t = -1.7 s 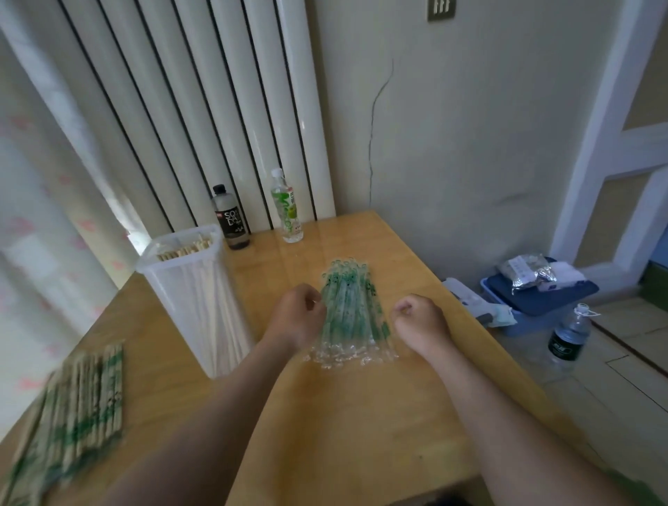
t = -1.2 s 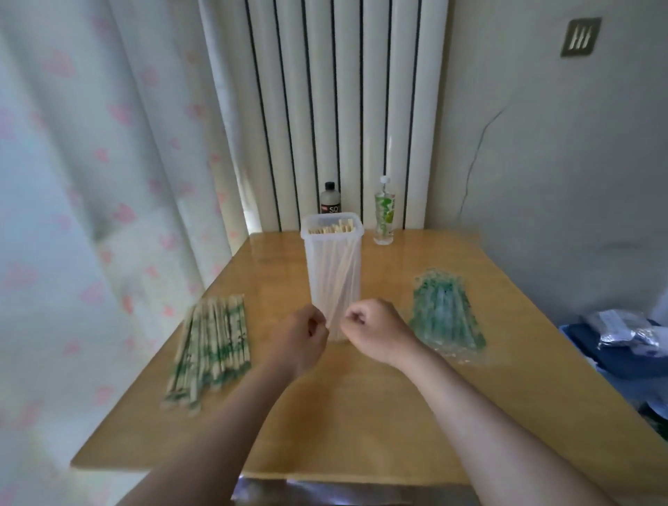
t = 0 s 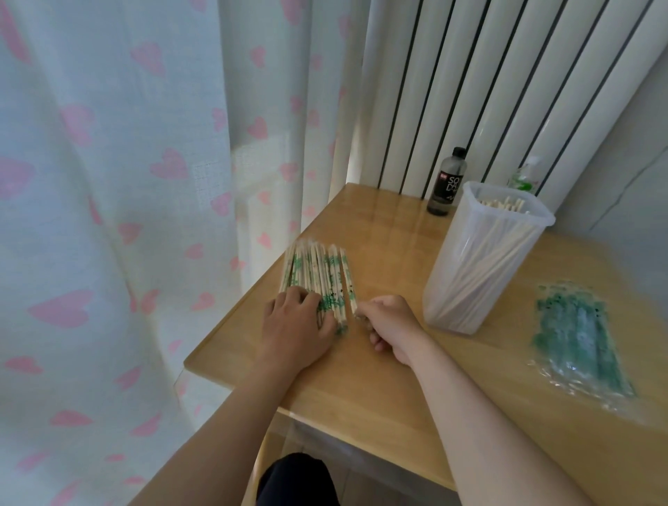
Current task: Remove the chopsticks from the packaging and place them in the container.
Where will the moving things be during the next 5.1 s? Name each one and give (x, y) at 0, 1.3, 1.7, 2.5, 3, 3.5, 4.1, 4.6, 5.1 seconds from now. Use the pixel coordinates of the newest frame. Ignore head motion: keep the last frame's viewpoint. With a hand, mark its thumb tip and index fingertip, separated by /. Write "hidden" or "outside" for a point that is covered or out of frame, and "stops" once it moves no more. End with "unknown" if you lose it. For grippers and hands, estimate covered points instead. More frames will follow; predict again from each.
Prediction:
pair of wooden chopsticks: (349, 284) (441, 265) (490, 282) (509, 288) (545, 300) (557, 233) (523, 191) hidden hidden
clear green-printed chopstick wrapper: (349, 284) (441, 265) (481, 284) (455, 289) (378, 234) (416, 210) (405, 202) (404, 219) (507, 256)
left hand: (328, 310)/(319, 302) (427, 282)/(415, 272) (501, 292)/(474, 294) (523, 297)/(498, 290) (424, 229)/(416, 247) (466, 192)/(468, 214) (432, 191)/(428, 210) (422, 211)/(436, 222) (536, 245)/(548, 263)
right hand: (358, 309)/(362, 317) (506, 249)/(496, 249) (533, 277)/(522, 275) (582, 282)/(564, 282) (652, 315)/(635, 314) outside/(665, 228) (600, 137)/(583, 147) (500, 186)/(534, 231) (556, 209)/(556, 235)

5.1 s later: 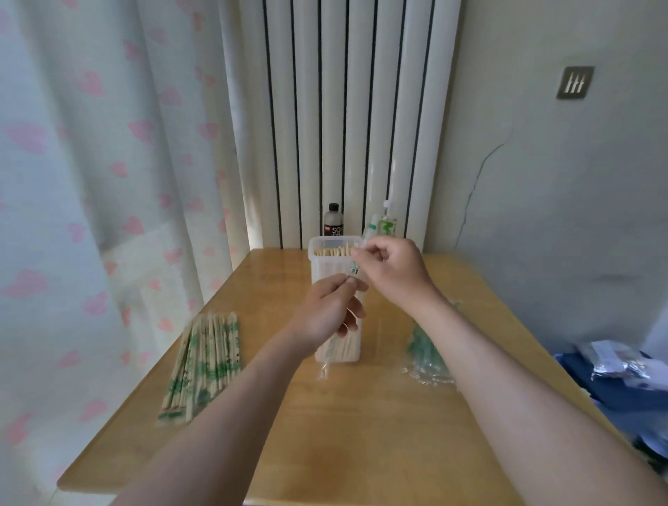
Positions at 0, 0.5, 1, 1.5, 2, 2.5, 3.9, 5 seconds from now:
clear green-printed chopstick wrapper: (350, 289) (418, 308) (441, 334) hidden hidden hidden hidden hidden
pair of wooden chopsticks: hidden hidden hidden hidden (239, 346) (239, 346) (234, 351) (269, 335)
clear green-printed chopstick wrapper: hidden hidden hidden hidden (239, 346) (239, 346) (234, 351) (269, 335)
left hand: (352, 278)/(366, 289) (416, 304)/(414, 315) (437, 309)/(437, 313) (438, 310)/(436, 317) (404, 317)/(403, 320) (233, 368)/(230, 363) (219, 379)/(222, 363) (267, 343)/(268, 325)
right hand: (355, 250)/(360, 269) (498, 310)/(495, 329) (498, 352)/(503, 363) (497, 351)/(497, 360) (433, 326)/(426, 334) (280, 359)/(274, 374) (236, 372)/(248, 380) (279, 326)/(278, 320)

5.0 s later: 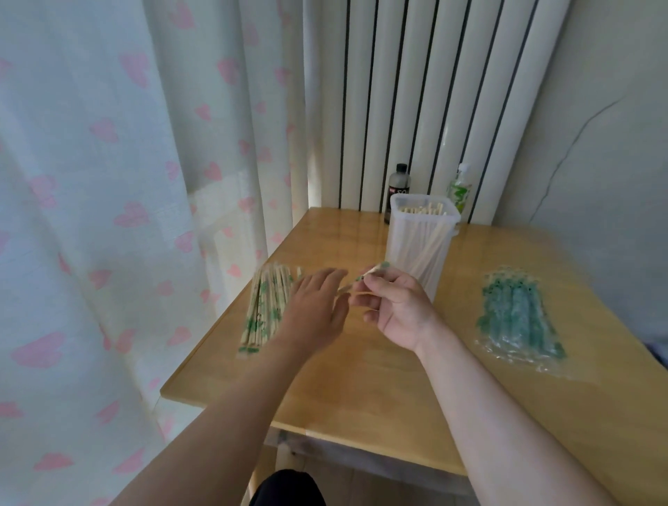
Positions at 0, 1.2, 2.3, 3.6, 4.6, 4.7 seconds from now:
pair of wooden chopsticks: (342, 289) (423, 291) (442, 282) (494, 285) (426, 215) hidden
clear green-printed chopstick wrapper: (342, 289) (423, 291) (424, 290) (357, 233) (362, 225) (364, 227)
left hand: (344, 296)/(342, 279) (432, 292)/(422, 311) (426, 291)/(416, 311) (382, 221)/(385, 241) (370, 210)/(383, 219) (369, 212)/(382, 220)
right hand: (362, 280)/(360, 275) (471, 268)/(463, 269) (468, 270)/(460, 271) (560, 280)/(545, 280) (436, 177)/(435, 171) (426, 194)/(425, 209)

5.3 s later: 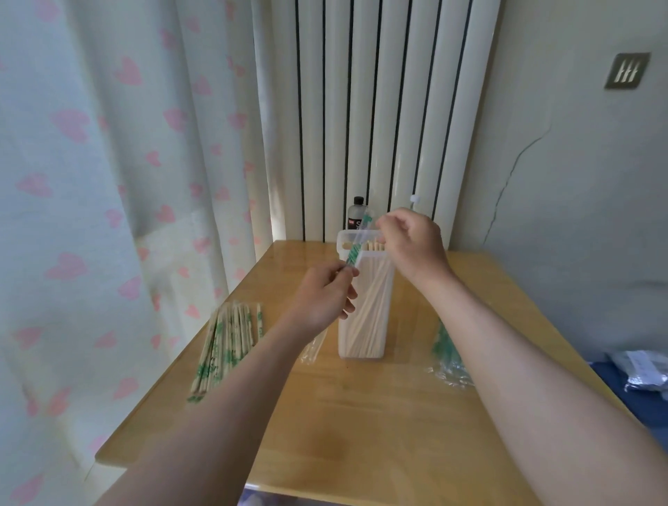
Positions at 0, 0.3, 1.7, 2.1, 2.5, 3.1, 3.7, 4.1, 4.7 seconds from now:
clear green-printed chopstick wrapper: (343, 280) (406, 290) (473, 339) hidden hidden hidden hidden hidden hidden
pair of wooden chopsticks: (260, 327) (260, 327) (260, 327) (260, 327) (260, 327) (260, 327) (260, 335) (262, 339) (259, 347)
clear green-printed chopstick wrapper: (260, 327) (260, 327) (260, 327) (260, 327) (260, 327) (260, 327) (260, 335) (262, 339) (259, 347)
left hand: (345, 268)/(358, 275) (407, 283)/(417, 292) (474, 311)/(470, 317) (446, 312)/(446, 317) (350, 332)/(350, 335) (243, 367)/(249, 360) (243, 369)/(247, 361) (242, 368)/(246, 358) (243, 368)/(239, 350)
right hand: (383, 216)/(379, 235) (436, 232)/(440, 252) (523, 356)/(521, 356) (509, 329)/(498, 332) (378, 329)/(375, 344) (261, 361)/(269, 373) (262, 360)/(275, 369) (273, 357)/(276, 367) (292, 362)/(285, 359)

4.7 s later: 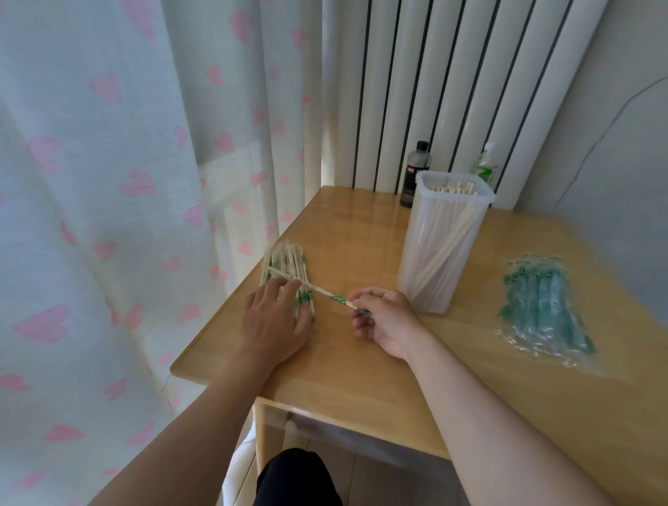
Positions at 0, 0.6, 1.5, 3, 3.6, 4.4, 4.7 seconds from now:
pair of wooden chopsticks: (316, 289) (412, 275) (466, 274) (509, 191) (456, 195) hidden hidden
clear green-printed chopstick wrapper: (316, 289) (412, 275) (454, 276) (395, 179) (387, 183) (387, 199) (403, 196)
left hand: (304, 307)/(298, 289) (407, 282)/(397, 284) (462, 277)/(449, 287) (413, 168)/(420, 186) (398, 174)/(403, 189) (392, 190)/(399, 203) (410, 192)/(416, 204)
right hand: (353, 307)/(347, 303) (458, 259)/(447, 255) (500, 264)/(491, 262) (607, 156)/(569, 174) (467, 142)/(472, 151) (446, 179)/(475, 212) (454, 178)/(455, 204)

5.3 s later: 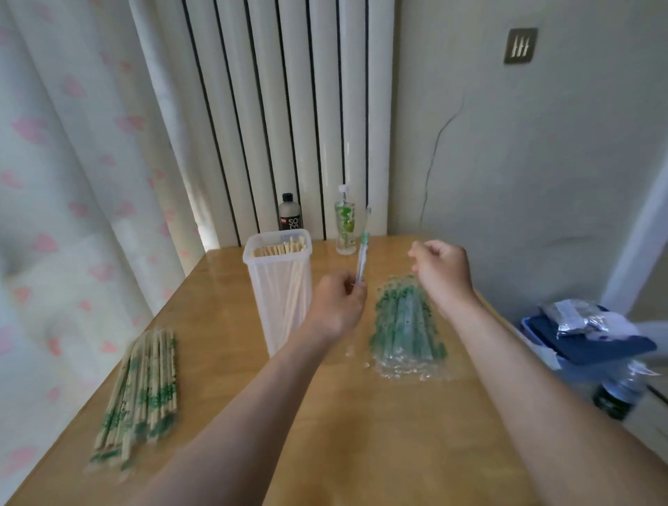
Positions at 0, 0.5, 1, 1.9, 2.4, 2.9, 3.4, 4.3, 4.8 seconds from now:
clear green-printed chopstick wrapper: (358, 280) (396, 309) hidden hidden hidden hidden hidden hidden hidden
wrapped pair of chopsticks: hidden hidden hidden (176, 369) (176, 369) (176, 369) (175, 374) (194, 366) (265, 346)
left hand: (362, 280)/(365, 291) (398, 298)/(392, 299) (397, 300)/(393, 312) (270, 351)/(274, 352) (142, 415)/(143, 401) (146, 416)/(152, 403) (155, 411)/(156, 396) (141, 416)/(147, 401) (230, 372)/(227, 353)
right hand: (416, 244)/(409, 261) (466, 330)/(478, 341) (464, 332)/(478, 343) (299, 344)/(306, 365) (173, 402)/(171, 414) (162, 415)/(171, 424) (158, 416)/(170, 427) (196, 401)/(184, 380) (284, 329)/(283, 326)

